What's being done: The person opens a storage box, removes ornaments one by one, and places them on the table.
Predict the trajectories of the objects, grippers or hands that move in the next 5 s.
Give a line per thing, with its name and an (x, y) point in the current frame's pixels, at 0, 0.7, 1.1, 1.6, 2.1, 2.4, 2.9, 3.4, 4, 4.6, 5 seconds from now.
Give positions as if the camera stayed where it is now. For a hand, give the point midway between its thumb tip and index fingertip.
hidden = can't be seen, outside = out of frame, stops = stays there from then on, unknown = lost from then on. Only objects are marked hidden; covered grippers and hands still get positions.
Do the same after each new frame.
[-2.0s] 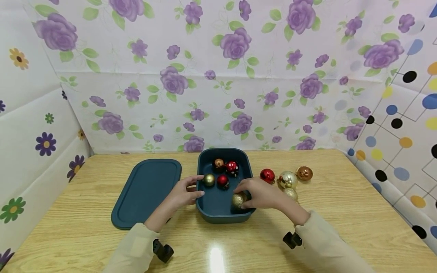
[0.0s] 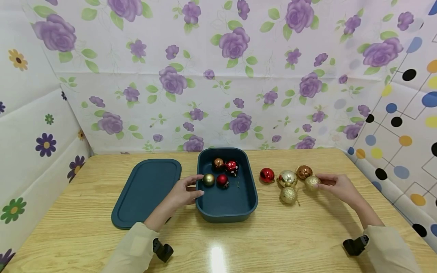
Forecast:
matte red ball ornament: (222, 180) (222, 180) (222, 180) (222, 180) (222, 180) (222, 180) (222, 180) (222, 180) (221, 181) (253, 174) (290, 176)
right hand: (309, 178) (310, 181) (311, 178) (289, 168) (248, 166) (229, 170) (219, 176) (217, 179) (217, 180) (248, 173) (284, 175)

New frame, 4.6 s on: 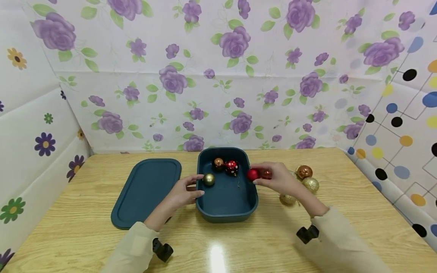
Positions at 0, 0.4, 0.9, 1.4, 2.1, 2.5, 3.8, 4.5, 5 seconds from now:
matte red ball ornament: (253, 174) (291, 176) (314, 194) (311, 201) stops
right hand: (248, 173) (284, 175) (307, 191) (304, 198) (310, 193) (300, 181) (229, 162) (226, 164) (226, 163)

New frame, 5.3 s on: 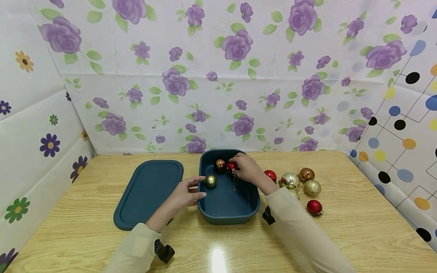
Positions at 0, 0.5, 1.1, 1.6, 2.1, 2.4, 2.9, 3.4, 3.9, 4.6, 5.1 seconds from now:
red polka-dot ball ornament: (233, 166) (246, 167) (289, 164) (322, 170) (334, 181) (333, 183) (328, 197) stops
right hand: (228, 165) (240, 165) (282, 160) (314, 164) (325, 175) (323, 176) (324, 173) (307, 161) (267, 159) (222, 171) (210, 177)

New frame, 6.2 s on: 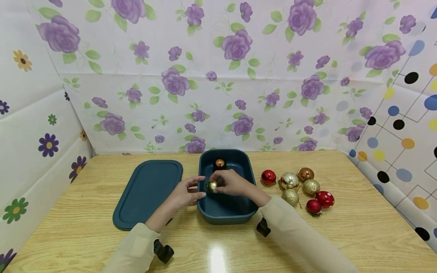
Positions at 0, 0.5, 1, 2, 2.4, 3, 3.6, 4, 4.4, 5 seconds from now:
small matte gold ball ornament: (212, 186) (229, 182) (265, 169) (332, 174) (332, 181) stops
right hand: (210, 185) (226, 181) (261, 167) (327, 172) (327, 179) (326, 169) (295, 155) (266, 152) (240, 155) (219, 162)

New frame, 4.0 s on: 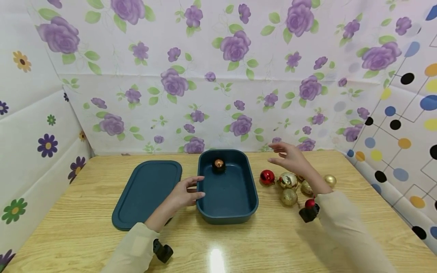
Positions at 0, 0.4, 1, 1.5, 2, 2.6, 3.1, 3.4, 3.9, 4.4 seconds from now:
small copper ball ornament: (218, 164) (218, 164) (218, 164) (218, 164) (221, 169) (236, 165) (283, 154) (308, 154) (330, 162) (329, 173)
right hand: (264, 152) (239, 155) (218, 162) (213, 167) (215, 170) (234, 164) (279, 152) (304, 152) (325, 160) (324, 169)

